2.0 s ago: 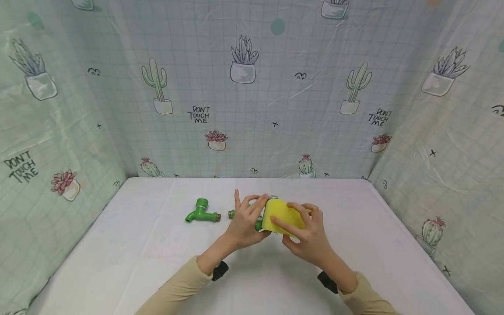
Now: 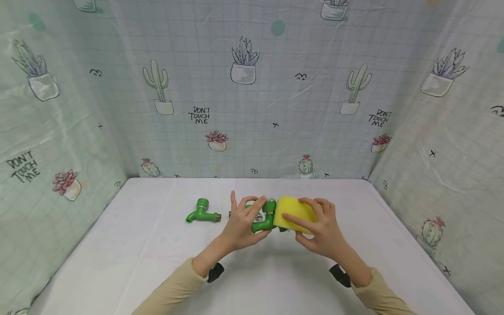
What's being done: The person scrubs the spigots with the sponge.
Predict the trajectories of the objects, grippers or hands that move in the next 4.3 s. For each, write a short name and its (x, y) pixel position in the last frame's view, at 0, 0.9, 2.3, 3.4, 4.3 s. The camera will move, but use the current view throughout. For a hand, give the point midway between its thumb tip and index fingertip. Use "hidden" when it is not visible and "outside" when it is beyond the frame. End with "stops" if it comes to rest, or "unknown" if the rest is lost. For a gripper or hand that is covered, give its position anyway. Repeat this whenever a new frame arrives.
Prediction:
green spigot with round knob: (267, 220) (265, 225) (275, 209) (262, 211) (265, 217)
left hand: (267, 216) (269, 215) (268, 218) (257, 214) (262, 216)

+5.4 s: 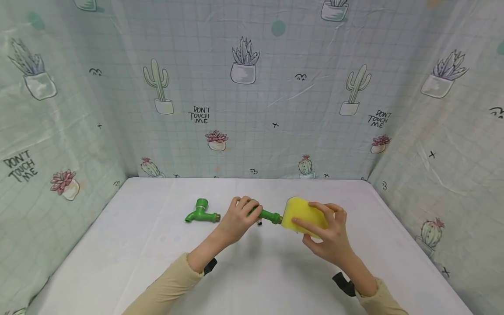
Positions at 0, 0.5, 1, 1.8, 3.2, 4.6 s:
yellow sponge: (303, 217) (288, 216) (293, 216) (292, 217) (329, 217) (324, 216)
green spigot with round knob: (264, 214) (263, 214) (263, 214) (262, 214) (281, 210) (280, 215)
left hand: (260, 214) (266, 213) (265, 213) (264, 212) (280, 210) (279, 216)
right hand: (298, 227) (284, 227) (287, 226) (287, 228) (325, 224) (320, 224)

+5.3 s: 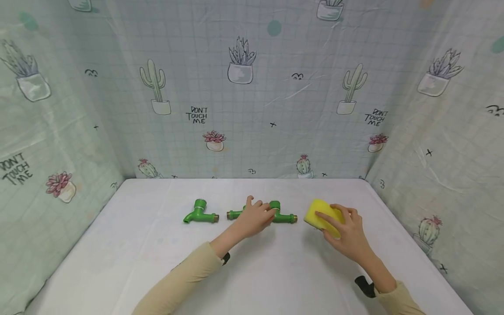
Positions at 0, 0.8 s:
yellow sponge: (324, 216) (321, 227)
left hand: (270, 218) (218, 232)

